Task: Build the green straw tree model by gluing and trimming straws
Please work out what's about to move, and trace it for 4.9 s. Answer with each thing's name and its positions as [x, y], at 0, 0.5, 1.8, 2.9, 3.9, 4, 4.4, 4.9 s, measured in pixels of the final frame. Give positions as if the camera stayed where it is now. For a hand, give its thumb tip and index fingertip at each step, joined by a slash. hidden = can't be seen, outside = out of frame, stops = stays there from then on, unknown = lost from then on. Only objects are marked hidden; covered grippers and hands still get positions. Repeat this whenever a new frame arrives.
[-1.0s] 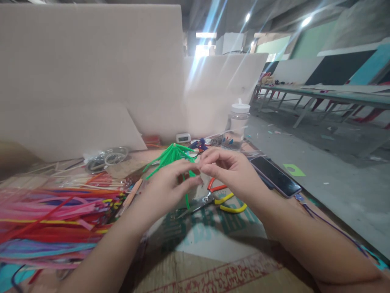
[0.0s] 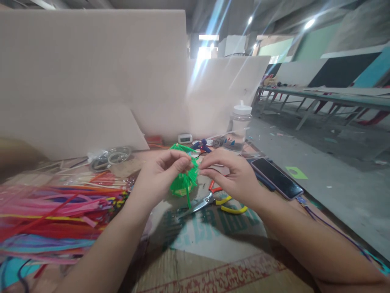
left hand: [192, 159]/[191, 164] [191, 167]/[198, 161] [168, 150]/[164, 150] [192, 174]/[197, 169] [180, 156]/[180, 142] [181, 156]/[181, 143] [183, 157]/[183, 145] [184, 162]/[183, 147]
right hand: [201, 171]/[200, 172] [199, 164]/[192, 169] [299, 135]/[301, 125] [196, 166]/[187, 180] [188, 179]/[189, 186] [187, 179]/[192, 187] [186, 179]/[196, 189] [193, 187]/[194, 191]

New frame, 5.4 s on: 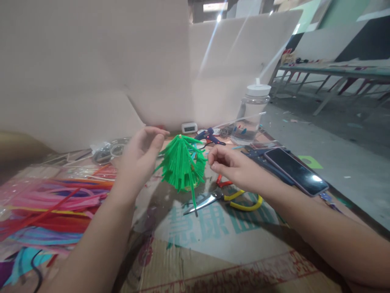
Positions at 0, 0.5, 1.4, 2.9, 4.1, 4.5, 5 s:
green straw tree model: [182, 163] [182, 163] [182, 163] [188, 164] [194, 167] stops
red and yellow scissors: [222, 195] [222, 195] [222, 195] hidden [247, 184] [247, 184] [243, 184]
left hand: [166, 136]/[166, 136] [146, 131]/[145, 155] [147, 142]/[149, 161] [183, 149]/[186, 135] [192, 156]/[198, 140] [192, 156]/[200, 140] [190, 154]/[196, 138]
right hand: [211, 167]/[211, 166] [209, 160]/[216, 172] [227, 161]/[210, 157] unknown

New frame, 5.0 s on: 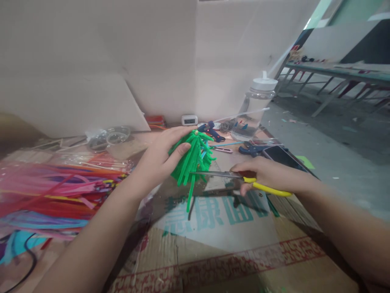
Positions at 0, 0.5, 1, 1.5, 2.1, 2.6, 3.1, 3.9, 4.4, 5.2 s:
green straw tree model: [193, 157] [192, 157] [193, 158] [188, 154] [183, 154] [183, 153] [184, 155] [188, 155] [186, 149] [186, 149]
red and yellow scissors: [243, 178] [242, 179] [239, 181] [236, 193] [222, 187] stops
green straw piece: [191, 195] [191, 195] [191, 195] [191, 195] [191, 195] [198, 196] [195, 164] [196, 164] [206, 156] [199, 161]
left hand: [191, 145]/[198, 129] [191, 145]/[198, 129] [192, 145]/[199, 129] [184, 139]/[188, 125] [179, 136]/[182, 123] [179, 136]/[183, 124] [180, 137]/[183, 126] [190, 151]/[184, 126] [197, 158]/[205, 153] [205, 167]/[203, 173]
right hand: [237, 192]/[242, 188] [238, 193]/[240, 185] [233, 197]/[233, 188] [236, 200]/[233, 195] [222, 215]/[215, 204] [208, 200]/[208, 199] [197, 170]/[204, 175] [195, 172]/[200, 177] [211, 172]/[217, 169] [205, 177]/[206, 178]

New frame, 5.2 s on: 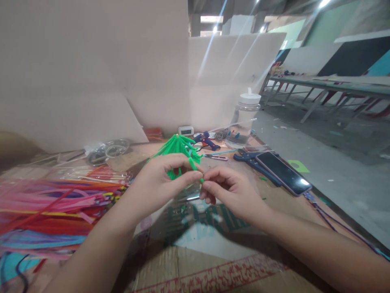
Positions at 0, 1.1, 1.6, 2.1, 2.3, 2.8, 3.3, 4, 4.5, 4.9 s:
green straw tree model: [180, 156] [183, 164] [183, 161] [183, 161] [180, 161] [176, 161] [175, 162] [176, 161] [178, 163] [178, 166]
green straw piece: [196, 169] [180, 216] stops
left hand: [201, 174]/[200, 180] [179, 151]/[182, 148] [151, 129]/[152, 138] [148, 134]/[139, 137] [156, 135]/[161, 141] [166, 140]/[171, 136] [168, 147]/[172, 138] [167, 145]/[170, 135] [171, 147]/[173, 138] [174, 149]/[174, 138]
right hand: [201, 184]/[202, 185] [205, 173]/[204, 174] [212, 163]/[216, 170] [209, 167]/[204, 167] [202, 172]/[197, 170] [192, 172]/[192, 178] [189, 177]/[185, 178] [193, 170]/[187, 171] [205, 154]/[204, 160] [216, 145]/[219, 145]

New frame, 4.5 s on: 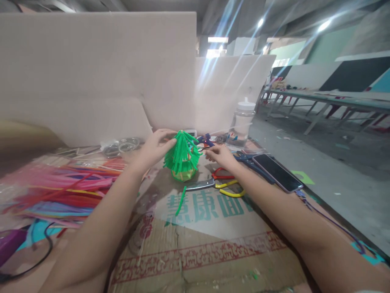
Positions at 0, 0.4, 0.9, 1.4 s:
right hand: [206, 152]/[205, 157] [215, 145]/[219, 146] [211, 144]/[212, 137] [207, 146]/[208, 142]

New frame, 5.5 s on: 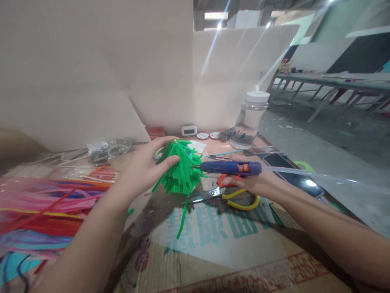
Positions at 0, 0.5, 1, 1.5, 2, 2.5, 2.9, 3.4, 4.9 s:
blue hot glue gun: [232, 168] [229, 172] [230, 171] [232, 170] [231, 172] [231, 173] [231, 174] [231, 175] [232, 178]
right hand: [217, 181]/[223, 173] [217, 185]/[226, 177] [216, 184]/[224, 176] [215, 182]/[221, 176] [215, 186]/[223, 177] [217, 185]/[223, 177] [218, 185]/[223, 177] [219, 188]/[225, 180] [218, 190]/[229, 181]

